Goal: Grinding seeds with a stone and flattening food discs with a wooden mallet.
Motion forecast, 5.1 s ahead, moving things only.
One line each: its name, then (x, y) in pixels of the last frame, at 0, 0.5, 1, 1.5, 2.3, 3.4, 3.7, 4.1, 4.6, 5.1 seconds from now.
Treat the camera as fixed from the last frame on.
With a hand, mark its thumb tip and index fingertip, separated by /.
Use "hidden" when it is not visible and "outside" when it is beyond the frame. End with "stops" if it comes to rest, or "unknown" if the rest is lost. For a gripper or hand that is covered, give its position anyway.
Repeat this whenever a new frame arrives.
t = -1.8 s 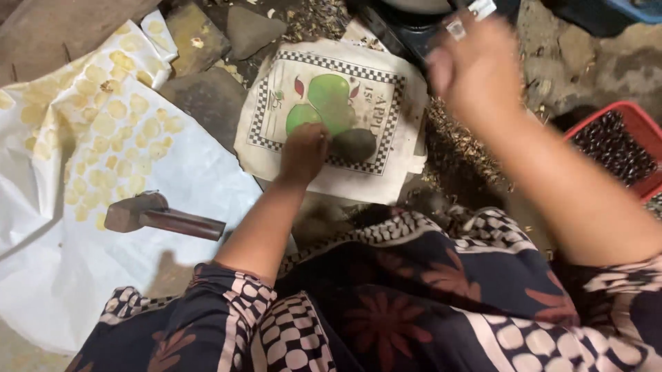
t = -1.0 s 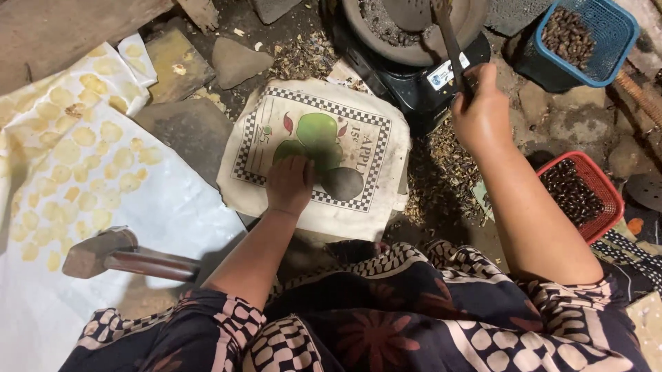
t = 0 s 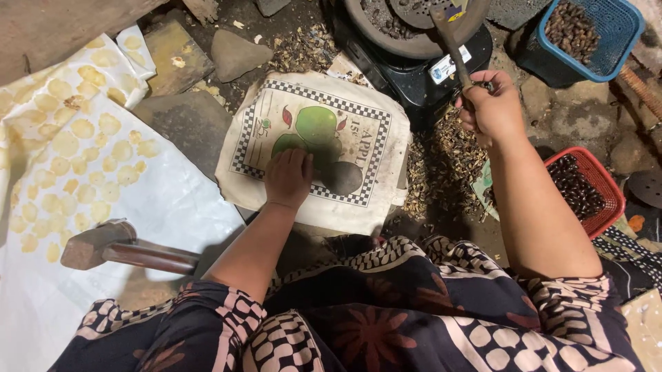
slotted metal spatula with wooden handle: (448, 39) (431, 37) (432, 32) (432, 39) (434, 87) (448, 69) stops
round grey stone: (342, 178) (342, 178) (342, 178) (342, 178) (342, 178) (332, 155) (344, 143) (343, 152) (348, 136) (369, 141)
small handful of roasted seeds: hidden hidden hidden hidden hidden (288, 155) (294, 153) (294, 154) (310, 150) (310, 150)
left hand: (310, 156)/(305, 161) (309, 156)/(304, 161) (310, 155)/(303, 162) (311, 155)/(304, 161) (332, 153)/(332, 134) (306, 158)/(304, 150) (307, 159)/(308, 150) (308, 151)/(310, 147) (324, 152)/(317, 140) (305, 138)/(316, 145)
right hand: (469, 88)/(477, 80) (459, 88)/(462, 79) (458, 89)/(465, 74) (458, 93)/(465, 80) (461, 133)/(461, 117) (329, 164)/(333, 139) (338, 156)/(346, 136) (340, 165)/(344, 145) (341, 148)/(349, 129) (363, 153)/(371, 134)

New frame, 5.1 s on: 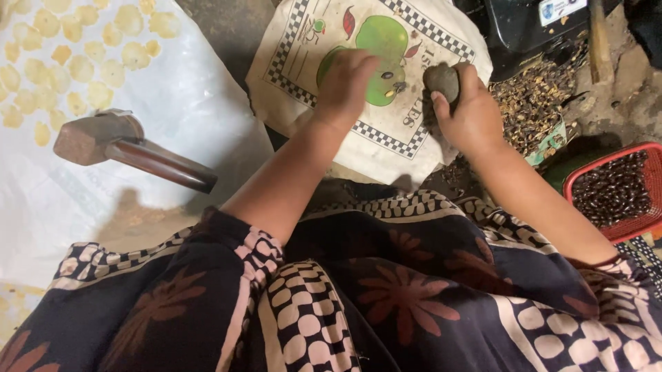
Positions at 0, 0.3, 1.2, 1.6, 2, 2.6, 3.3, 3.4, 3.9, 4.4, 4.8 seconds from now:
round grey stone: (442, 83) (442, 85) (412, 91) (435, 105) stops
mallet with brown handle: (127, 151) (127, 151) (127, 151) (127, 151) (127, 151) (127, 151) (187, 43) outside (184, 20) (177, 9) (204, 55)
small handful of roasted seeds: (392, 84) (392, 84) (392, 84) (422, 56) (396, 91) hidden hidden hidden hidden hidden hidden
left hand: (374, 61)/(380, 72) (399, 87)/(426, 68) (362, 62)/(371, 39) (414, 55)/(428, 33) (391, 96)/(387, 89) unknown
right hand: (436, 97)/(454, 74) (434, 98)/(455, 74) (396, 99)/(412, 81) (425, 34)/(408, 47) unknown

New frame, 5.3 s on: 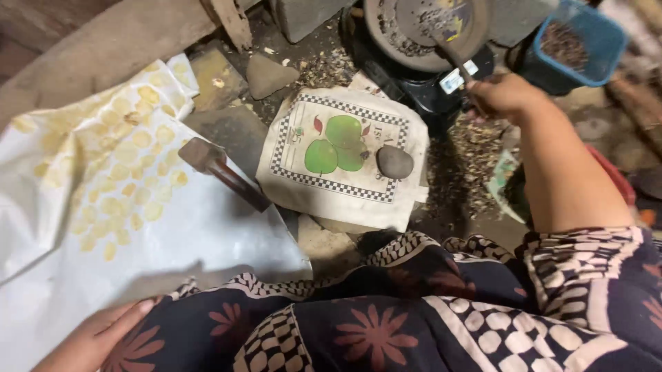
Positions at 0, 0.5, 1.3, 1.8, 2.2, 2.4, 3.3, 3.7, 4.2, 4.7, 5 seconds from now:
slotted metal spatula with wooden handle: (453, 57) (502, 41) (472, 45) (490, 46) (503, 48) (494, 54) (479, 60) (465, 59) (479, 59) (474, 62) (461, 66)
left hand: (146, 313)/(158, 305) (334, 210)/(334, 192) (347, 220)/(338, 190) (348, 220)/(339, 193) (348, 220)/(340, 194) (349, 219)/(341, 193) (348, 219)/(340, 192) (349, 218)/(341, 194) (346, 219)/(342, 193) (399, 160)/(381, 157) (364, 54)/(368, 66)
right hand: (465, 85)/(483, 88) (513, 95)/(522, 47) (487, 75)/(483, 61) (517, 79)/(505, 63) (521, 81)/(515, 70) (521, 88)/(511, 74) (501, 94)/(498, 82) (497, 96)/(496, 83) (501, 95)/(498, 82) (501, 96)/(500, 86) (503, 107)/(496, 94)

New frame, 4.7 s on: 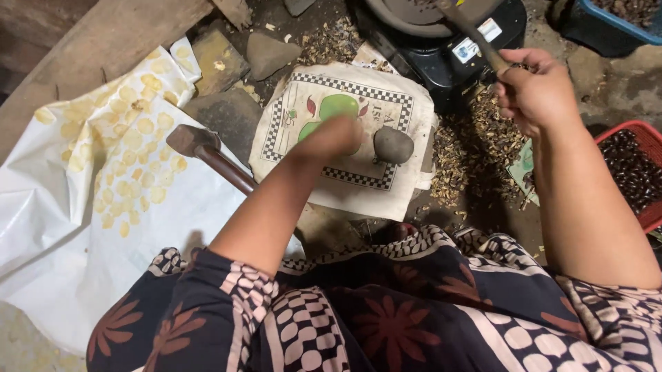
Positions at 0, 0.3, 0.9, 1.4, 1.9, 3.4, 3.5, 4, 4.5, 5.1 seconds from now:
slotted metal spatula with wooden handle: (468, 31) (444, 38) (439, 56) stops
round grey stone: (393, 145) (393, 145) (393, 145) (391, 145) (359, 132) (372, 124) (373, 125) (373, 125) (374, 127) (349, 123)
small handful of roasted seeds: hidden hidden hidden (362, 141) (337, 136) (338, 140) (338, 140) (339, 138) (348, 139) (340, 139)
left hand: (377, 149)/(363, 145) (335, 30)/(351, 42) (345, 146)/(354, 145) (360, 148)/(354, 139) (338, 142)/(338, 135) (313, 140)/(315, 145) (317, 141)/(317, 144) (331, 142)/(333, 137) (343, 121)/(339, 119) (329, 129)/(333, 122)
right hand: (500, 73)/(499, 59) (493, 88)/(487, 71) (439, 70)/(445, 55) (380, 157)/(383, 130) (344, 134)/(350, 117) (367, 137)/(366, 115) (369, 137)/(369, 116) (369, 137)/(370, 115) (369, 137)/(369, 114) (347, 130)/(342, 107)

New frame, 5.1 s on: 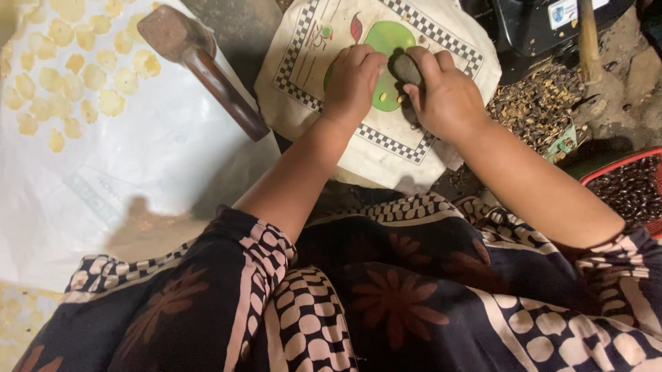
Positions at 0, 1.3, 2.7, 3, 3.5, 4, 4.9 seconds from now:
round grey stone: (405, 69) (437, 98) stops
mallet with brown handle: (200, 63) (200, 63) (200, 63) (200, 63) (196, 37) (151, 25) (167, 68)
small handful of roasted seeds: (386, 88) (404, 75) (385, 71) hidden hidden hidden hidden
left hand: (373, 69)/(383, 62) (397, 71)/(398, 62) (382, 70)/(398, 59) outside (140, 116)/(145, 103) (160, 81)/(158, 83) (129, 111)/(124, 92)
right hand: (412, 84)/(416, 48) (446, 37)/(438, 47) (430, 64)/(423, 66) (330, 52)/(319, 48) (191, 57)/(204, 49) (148, 56)/(166, 61) (162, 88)/(177, 80)

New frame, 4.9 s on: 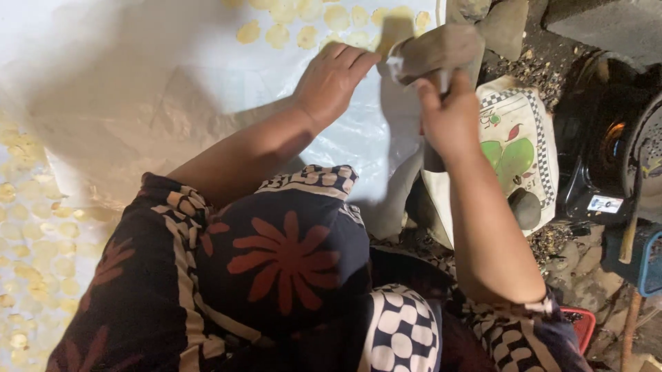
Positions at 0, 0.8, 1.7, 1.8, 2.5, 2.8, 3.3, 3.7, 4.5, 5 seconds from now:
mallet with brown handle: (440, 74) (426, 54) (495, 52) (476, 73) (373, 80) (385, 56) (380, 58) (370, 62) (372, 146) (385, 117)
left hand: (358, 68)/(377, 55) (330, 80)/(331, 72) (342, 75)/(338, 68) (336, 73)/(330, 67) (293, 78)/(294, 63) (293, 77)/(295, 63) (289, 78)/(292, 61) (292, 76)/(289, 47) (378, 46)/outside outside
right hand: (422, 83)/(433, 85) (405, 72)/(427, 69) (448, 64)/(457, 83) (430, 83)/(433, 92) (361, 94)/(387, 88) (370, 79)/(394, 77) (365, 82)/(385, 80) (365, 79)/(385, 77) (371, 162)/(382, 139) (409, 153)/(429, 128)

